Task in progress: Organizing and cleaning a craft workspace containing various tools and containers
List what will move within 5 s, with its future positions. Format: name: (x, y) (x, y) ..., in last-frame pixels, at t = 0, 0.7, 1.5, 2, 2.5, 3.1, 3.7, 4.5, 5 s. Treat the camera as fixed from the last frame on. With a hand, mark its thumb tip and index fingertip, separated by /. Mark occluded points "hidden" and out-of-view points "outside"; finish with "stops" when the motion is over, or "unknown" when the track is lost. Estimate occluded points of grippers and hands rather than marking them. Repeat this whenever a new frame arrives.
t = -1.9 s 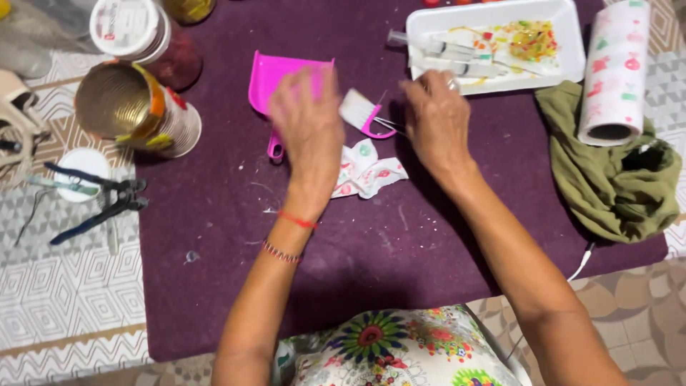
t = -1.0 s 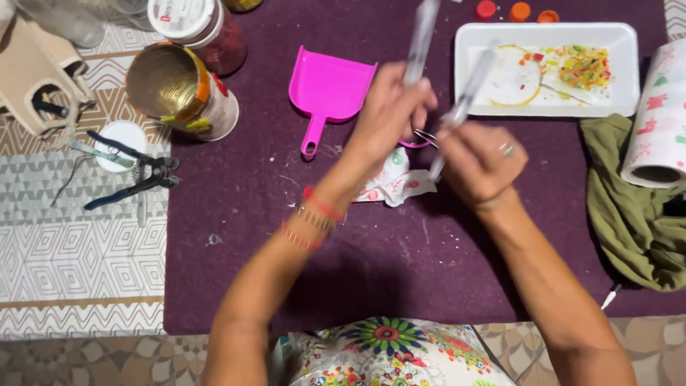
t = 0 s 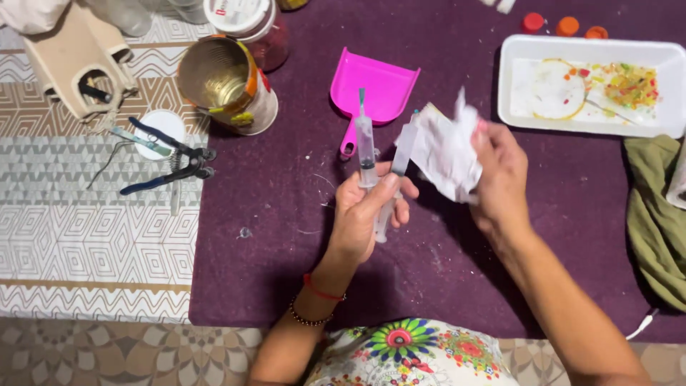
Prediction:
syringe with green tip: (367, 155) (398, 183) (383, 190) (379, 170) (372, 155) (406, 176) (416, 183) (410, 169) (416, 178)
syringe with clear tip: (399, 166) (417, 168) (405, 177) (419, 174) (417, 156) (402, 150) (419, 159) (410, 151) (395, 152)
crumpled printed paper towel: (448, 152) (423, 139) (443, 132) (447, 145) (452, 139) (445, 165) (459, 168) (485, 138) (482, 165)
left hand: (393, 178)/(401, 167) (409, 187)/(406, 186) (409, 190)/(403, 168) (416, 188)/(419, 177) (409, 176)/(413, 161) (390, 187)/(387, 146) (417, 193)/(417, 174) (410, 183)/(400, 152) (392, 180)/(383, 152)
right hand: (481, 132)/(471, 130) (440, 138)/(439, 130) (449, 128)/(445, 119) (439, 131)/(439, 124) (442, 139)/(441, 138) (430, 152)/(438, 140) (442, 155)/(445, 142) (487, 116)/(485, 112) (457, 146)/(460, 133)

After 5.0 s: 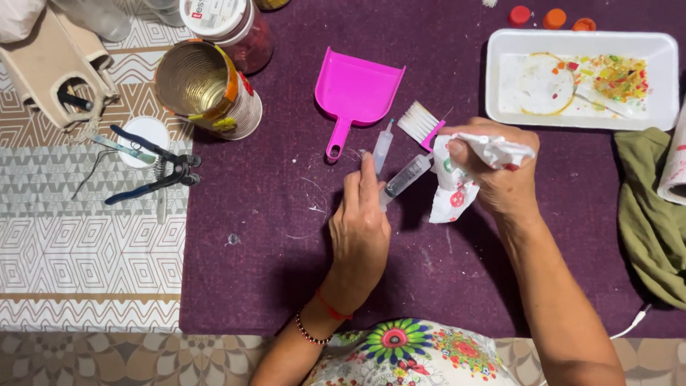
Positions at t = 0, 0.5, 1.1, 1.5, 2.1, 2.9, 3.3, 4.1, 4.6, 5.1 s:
syringe with green tip: (403, 179) (377, 167) (292, 154) (300, 157) (282, 179) stops
syringe with clear tip: (381, 153) (352, 141) (272, 149) (278, 147) (266, 173) stops
crumpled printed paper towel: (463, 169) (468, 165) (426, 226) (428, 220) (429, 222) (364, 200) stops
metal tweezers: hidden hidden (478, 154) (478, 154) (458, 149) (475, 149) (472, 142) (425, 159) (342, 115) (333, 96)
small brush with curved pink handle: (422, 127) (422, 127) (422, 127) (422, 127) (422, 127) (417, 132) (409, 138) (411, 141) (405, 138) (416, 131)
left hand: (378, 183)/(367, 155) (351, 173)/(337, 147) (288, 174)/(258, 151) (302, 172)/(266, 140) (432, 227)/(438, 206) (419, 163)/(420, 163) (399, 168)/(403, 164) (412, 133)/(413, 129) (335, 148)/(331, 137) (340, 132)/(342, 118)
right hand: (442, 147)/(445, 133) (472, 137)/(485, 87) (410, 202)/(414, 177) (414, 243)/(415, 180) (471, 168)/(478, 156) (481, 181)/(497, 165) (479, 160)/(486, 151) (445, 175)/(448, 198) (405, 156)/(398, 144) (425, 142)/(423, 137)

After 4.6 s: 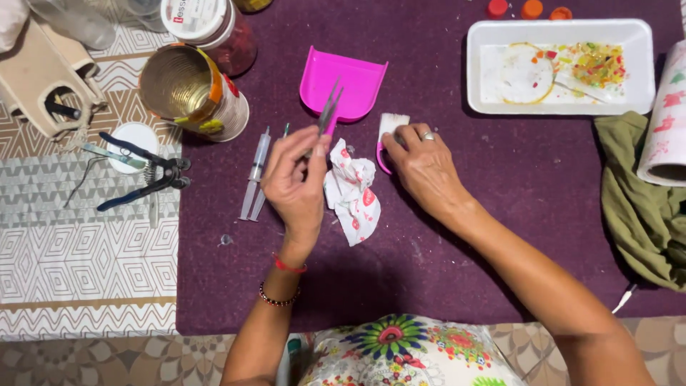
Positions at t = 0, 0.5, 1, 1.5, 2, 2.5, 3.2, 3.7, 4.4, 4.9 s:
metal tweezers: (327, 113) (315, 96) (284, 108) (258, 118) (293, 108) (312, 116) (263, 142) (194, 218) (269, 182) (288, 182)
small brush with curved pink handle: (391, 134) (402, 126) (341, 74) (358, 79) stops
pink brush head with split white bristles: hidden outside outside outside outside outside (373, 100) stops
pink dustpan: (342, 86) (342, 86) (342, 86) (351, 85) (370, 91) stops
blue-handled wheeled nippers: (148, 172) (148, 172) (148, 172) (148, 172) (148, 172) (148, 172) (148, 172) (154, 171) (184, 167) (302, 161)
left hand: (322, 146)/(317, 135) (328, 131)/(329, 116) (284, 138)/(281, 134) (266, 150)/(265, 152) (298, 146)/(300, 152) (310, 153)/(315, 157) (312, 189)/(305, 179) (143, 200)/(142, 173) (163, 194)/(149, 169) (294, 164)/(294, 151)
right hand: (394, 152)/(386, 140) (413, 137)/(410, 132) (352, 89)/(350, 82) (367, 122)/(359, 118) outside outside (288, 162)/(278, 165) (228, 207)/(236, 209) (295, 176)/(288, 166) (323, 170)/(335, 147)

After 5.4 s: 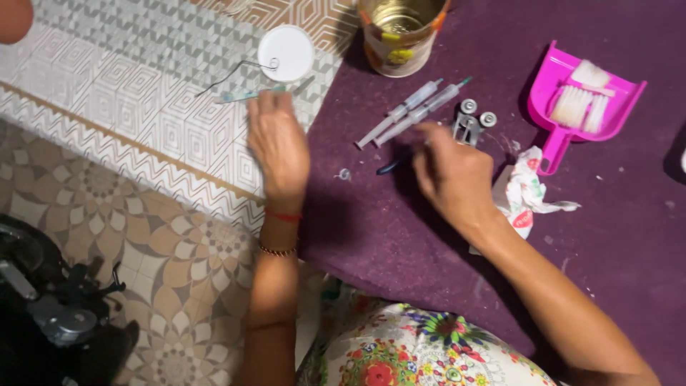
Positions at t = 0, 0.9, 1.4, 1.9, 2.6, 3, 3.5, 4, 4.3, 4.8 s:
syringe with green tip: (421, 114) (421, 114) (421, 114) (421, 114) (431, 113) (444, 119) (452, 134) (466, 131) stops
syringe with clear tip: (399, 114) (399, 114) (399, 114) (399, 114) (416, 105) (427, 113) (432, 138) (421, 150) stops
blue-handled wheeled nippers: (463, 129) (463, 129) (463, 129) (463, 129) (463, 129) (466, 141) (476, 149) (482, 149) stops
teal spatula tool: (252, 94) (266, 60) (441, 147) (440, 124) (452, 159) (452, 159) (457, 163) (448, 165) stops
flat metal nail file: (299, 88) (350, 153) (491, 151) (453, 160) (456, 175) stops
bent dark wire: (233, 72) (208, 96) hidden hidden (457, 221) stops
round white plastic lid: (285, 53) (285, 53) (285, 53) (285, 53) (285, 53) (285, 53) (285, 53) (285, 53) (291, 56) (493, 159)
left hand: (284, 116)/(292, 104) (246, 77)/(258, 62) (451, 148)/(450, 137) (438, 149)/(438, 110) (394, 133)/(396, 106) (413, 148)/(414, 122) (425, 171)/(425, 142) (333, 98)/(321, 84) (310, 84)/(312, 89) (508, 145)/(507, 148)
right hand: (416, 153)/(414, 132) (343, 164)/(336, 156) (489, 177)/(482, 156) (472, 179)/(460, 152) (431, 205)/(468, 156) (436, 192)/(465, 152) (468, 210)/(480, 154) (462, 187)/(463, 152) (435, 177)/(432, 143) (459, 170)/(521, 100)

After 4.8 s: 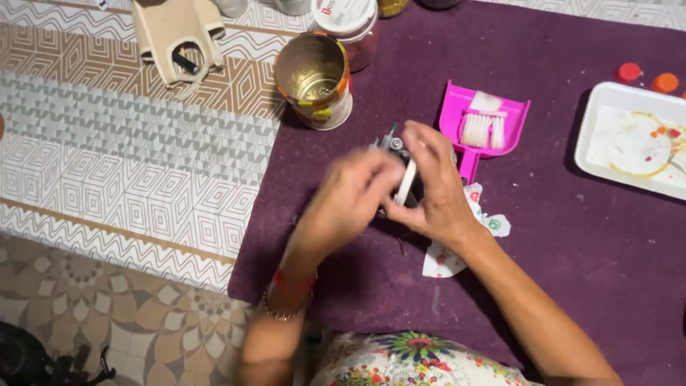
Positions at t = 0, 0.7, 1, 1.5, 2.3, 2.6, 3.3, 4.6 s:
pink dustpan: (482, 121) (482, 121) (482, 121) (547, 106) stops
round white plastic lid: (406, 182) (451, 154) (470, 157) (523, 155) (497, 141) (494, 140) (493, 138) (449, 173)
red jar with white tessere lid: (345, 24) (374, 17) (436, 49) (480, 80) (483, 78) (483, 78) (483, 80) (468, 68)
left hand: (400, 171)/(403, 173) (387, 45)/outside (456, 87)/(444, 7) (474, 147)/(512, 38) (475, 78)/(501, 50) (475, 80)/(500, 52) (473, 81)/(493, 53) (330, 151)/(279, 127)
right hand: (378, 196)/(404, 134) (439, 179)/(439, 136) (454, 168)/(456, 133) (494, 169)/(520, 132) (487, 161)/(489, 84) (490, 165)/(483, 88) (474, 166)/(485, 86) (353, 121)/(365, 73)

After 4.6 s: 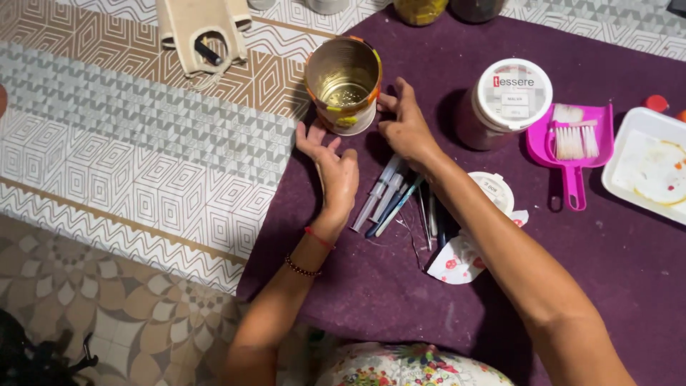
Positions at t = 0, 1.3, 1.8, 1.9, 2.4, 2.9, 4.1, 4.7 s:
yellow jar with white lid: (419, 11) hidden (422, 68) (417, 88) (407, 82) (406, 90) stops
open decorated tin can: (344, 85) (300, 83) stops
left hand: (351, 156)/(301, 126) (437, 8)/(432, 0) (441, 101)/(368, 49) (434, 119)/(367, 63) (409, 127)/(373, 32) (345, 76)/(376, 42) (367, 84)/(381, 53) (370, 80)/(391, 53)
right hand: (376, 126)/(392, 79) outside/(454, 5) (416, 95)/(443, 52) (412, 122)/(421, 62) (404, 110)/(395, 54) (399, 118)/(404, 57) (381, 129)/(379, 87) (371, 140)/(386, 90)

